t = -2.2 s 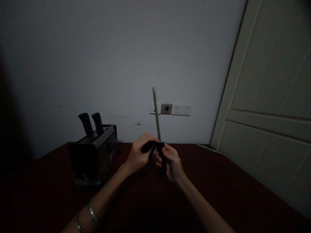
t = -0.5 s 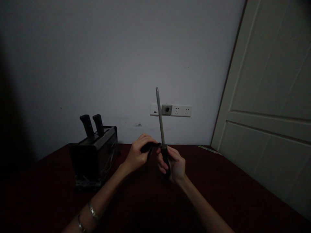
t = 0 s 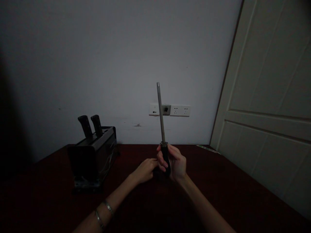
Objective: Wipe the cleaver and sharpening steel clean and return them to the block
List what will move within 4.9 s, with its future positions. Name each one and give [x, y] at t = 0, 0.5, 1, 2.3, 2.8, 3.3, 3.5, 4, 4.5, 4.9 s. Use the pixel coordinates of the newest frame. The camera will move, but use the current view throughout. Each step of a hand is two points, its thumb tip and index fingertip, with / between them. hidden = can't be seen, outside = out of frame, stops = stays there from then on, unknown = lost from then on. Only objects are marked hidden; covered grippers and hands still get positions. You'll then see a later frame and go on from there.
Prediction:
black-handled sharpening steel: [163, 131] [166, 128] [168, 128] [151, 136] [139, 144] [113, 102] [108, 83] [101, 72] [90, 85] [88, 96]
black cloth with pale edging: [155, 173] [150, 178] stops
left hand: [153, 170]/[162, 169] [154, 175]/[156, 157] [149, 164]/[164, 154] [146, 107]/[147, 100] [140, 102]/[144, 100] [59, 72]/[66, 70] [49, 105]/[60, 105] [67, 169]/[62, 168] stops
right hand: [167, 146]/[160, 149] [169, 143]/[162, 145] [171, 136]/[163, 138] [168, 121]/[163, 121] [134, 124]/[133, 125] [103, 77]/[111, 82] [97, 56]/[106, 60] [91, 48]/[99, 49] [81, 64]/[88, 66] [79, 78]/[86, 80]

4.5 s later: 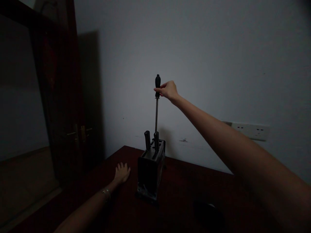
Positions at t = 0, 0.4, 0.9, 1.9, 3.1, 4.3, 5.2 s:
black-handled sharpening steel: [157, 106] [155, 114] [154, 117] [154, 122] [153, 138] [154, 137] [154, 141]
left hand: [130, 168]/[126, 164] [129, 168]/[126, 165] [129, 168]/[126, 165] [129, 168]/[126, 165] [129, 168]/[126, 164] [153, 127]/[154, 127] [153, 134]/[153, 133]
right hand: [154, 90]/[158, 90] [151, 101]/[154, 101] [151, 103]/[154, 104] [150, 108]/[153, 109] [150, 128]/[153, 126] [149, 136]/[152, 131] [191, 122]/[192, 125]

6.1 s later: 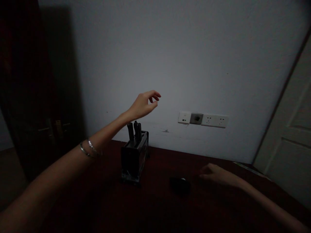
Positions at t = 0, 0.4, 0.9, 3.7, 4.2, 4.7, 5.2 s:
black cloth with pale edging: [180, 185] [184, 183] [182, 183] outside hidden hidden hidden
left hand: [156, 104]/[161, 100] [182, 177]/[184, 175] [181, 185]/[178, 180] outside [195, 184]/[205, 167] [112, 134]/[115, 131] [129, 141]/[137, 147]
right hand: [201, 175]/[201, 173] [195, 189]/[187, 178] [194, 188]/[188, 183] outside [224, 195]/[219, 181] [151, 157]/[152, 144] [142, 146]/[145, 140]

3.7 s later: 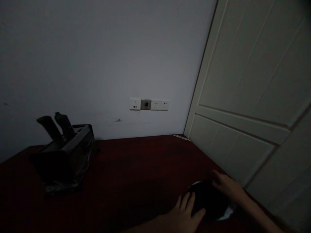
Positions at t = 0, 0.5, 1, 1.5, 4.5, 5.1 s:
black knife block with knives: [66, 160] [66, 160] [66, 160] [62, 165] [187, 153] [188, 154]
left hand: outside/[206, 210] [118, 171]/[125, 151] outside/[1, 138] [45, 146]/[65, 149] [179, 141]/[173, 138] [153, 144]/[157, 146]
right hand: [214, 182]/[210, 172] [156, 165]/[156, 155] [82, 156]/[86, 142] [71, 146]/[82, 138] unknown

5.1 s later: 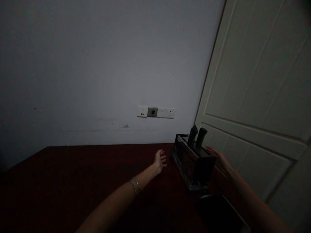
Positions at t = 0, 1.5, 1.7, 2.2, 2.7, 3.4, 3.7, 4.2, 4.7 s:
left hand: [160, 151]/[164, 153] [112, 173]/[113, 167] stops

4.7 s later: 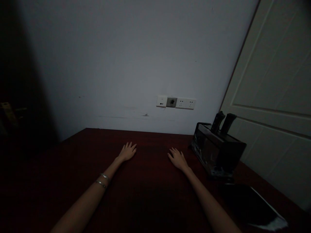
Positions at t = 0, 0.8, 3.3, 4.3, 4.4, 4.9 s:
black knife block with knives: [218, 151] [218, 151] [158, 134] [115, 138] stops
left hand: [136, 149]/[136, 144] [145, 140]/[143, 137] [153, 115]/[156, 118] [112, 120]/[118, 123] [113, 121]/[118, 124] [112, 123]/[117, 126]
right hand: [169, 154]/[170, 150] [204, 158]/[197, 146] unknown

